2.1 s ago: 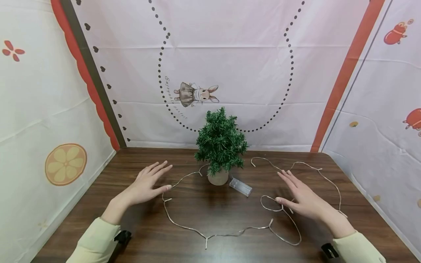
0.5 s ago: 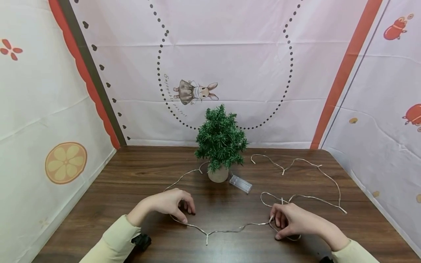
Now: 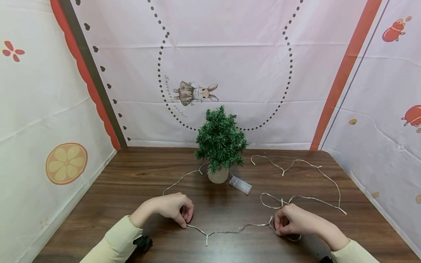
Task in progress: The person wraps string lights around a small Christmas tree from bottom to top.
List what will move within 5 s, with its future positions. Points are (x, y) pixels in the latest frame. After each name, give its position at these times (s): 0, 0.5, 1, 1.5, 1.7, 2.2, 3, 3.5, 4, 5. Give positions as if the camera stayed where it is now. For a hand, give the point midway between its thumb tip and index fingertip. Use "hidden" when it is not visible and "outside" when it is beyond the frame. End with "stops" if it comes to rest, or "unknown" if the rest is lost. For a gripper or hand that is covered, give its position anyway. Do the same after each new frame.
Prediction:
white string lights: (263, 225) (263, 219) (264, 199) (272, 176) (270, 172) (270, 161) (284, 144) (284, 144) (284, 154) (284, 174)
left hand: (184, 226) (181, 220) (180, 197) (175, 169) (171, 163) (168, 154) (164, 146) (163, 144) (179, 130) (213, 147)
right hand: (276, 234) (281, 226) (296, 203) (313, 184) (321, 179) (338, 169) (370, 143) (375, 141) (372, 138) (370, 136)

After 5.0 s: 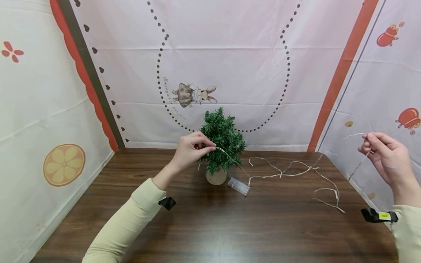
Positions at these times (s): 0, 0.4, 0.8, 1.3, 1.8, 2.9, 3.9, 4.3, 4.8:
white string lights: (282, 175) (281, 177) (282, 174) (287, 180) (285, 177) (304, 168) (303, 156) (298, 132) (284, 118)
left hand: (212, 148) (216, 151) (218, 157) (219, 158) (213, 149) (296, 160) (298, 161) (293, 138) (285, 124)
right hand: (365, 138) (364, 138) (361, 138) (358, 137) (357, 136) (351, 129) (345, 129) (343, 129) (340, 130)

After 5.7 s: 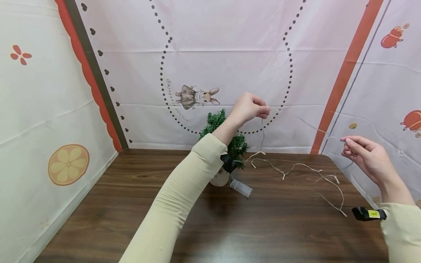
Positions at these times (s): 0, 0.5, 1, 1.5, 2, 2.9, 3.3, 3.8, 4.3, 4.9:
white string lights: (264, 121) (252, 116) (243, 116) (241, 122) (247, 138) (245, 135) (243, 135) (242, 134) (234, 120) (240, 136)
left hand: (268, 110) (256, 99) (242, 92) (235, 89) (226, 91) (206, 103) (200, 104) (194, 108) (192, 114) (190, 130)
right hand: (345, 143) (350, 150) (348, 154) (342, 136) (329, 124) (301, 110) (292, 106) (283, 109) (284, 119) (296, 135)

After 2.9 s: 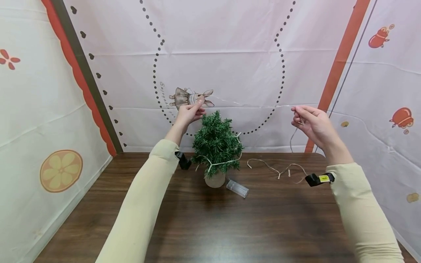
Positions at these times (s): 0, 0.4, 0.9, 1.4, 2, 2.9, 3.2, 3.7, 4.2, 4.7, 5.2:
white string lights: (239, 136) (237, 136) (236, 135) (228, 122) (234, 137) (239, 129) (240, 138) (239, 158) (240, 151) stops
left hand: (200, 105) (194, 106) (188, 110) (186, 116) (184, 132) (178, 130) (179, 139) (185, 150) (189, 152) (183, 140) (209, 125)
right hand: (293, 110) (284, 106) (275, 109) (277, 119) (289, 135) (301, 133) (302, 141) (301, 147) (307, 140) (305, 136) (302, 134)

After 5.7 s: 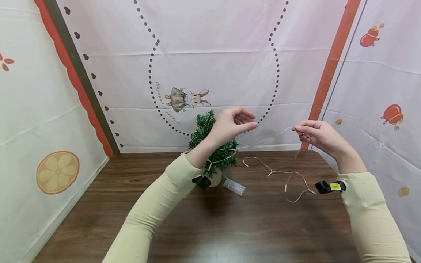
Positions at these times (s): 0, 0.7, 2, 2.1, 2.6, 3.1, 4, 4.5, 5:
white string lights: (237, 148) (283, 130) (239, 135) (237, 133) (232, 135) (228, 135) stops
left hand: (254, 122) (281, 131) (240, 103) (237, 101) (226, 96) (224, 98) (210, 102) (214, 100) (216, 102)
right hand: (294, 129) (290, 130) (321, 136) (325, 136) (341, 138) (335, 128) (309, 103) (300, 97) (309, 93)

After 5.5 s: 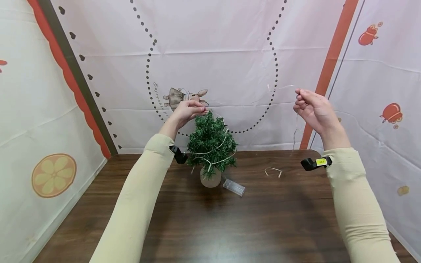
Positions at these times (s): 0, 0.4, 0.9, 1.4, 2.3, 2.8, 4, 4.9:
left hand: (202, 108) (197, 108) (191, 106) (182, 112) (178, 126) (177, 125) (187, 138) (196, 108)
right hand: (297, 91) (284, 89) (276, 90) (272, 99) (265, 117) (268, 125) (277, 140) (278, 128)

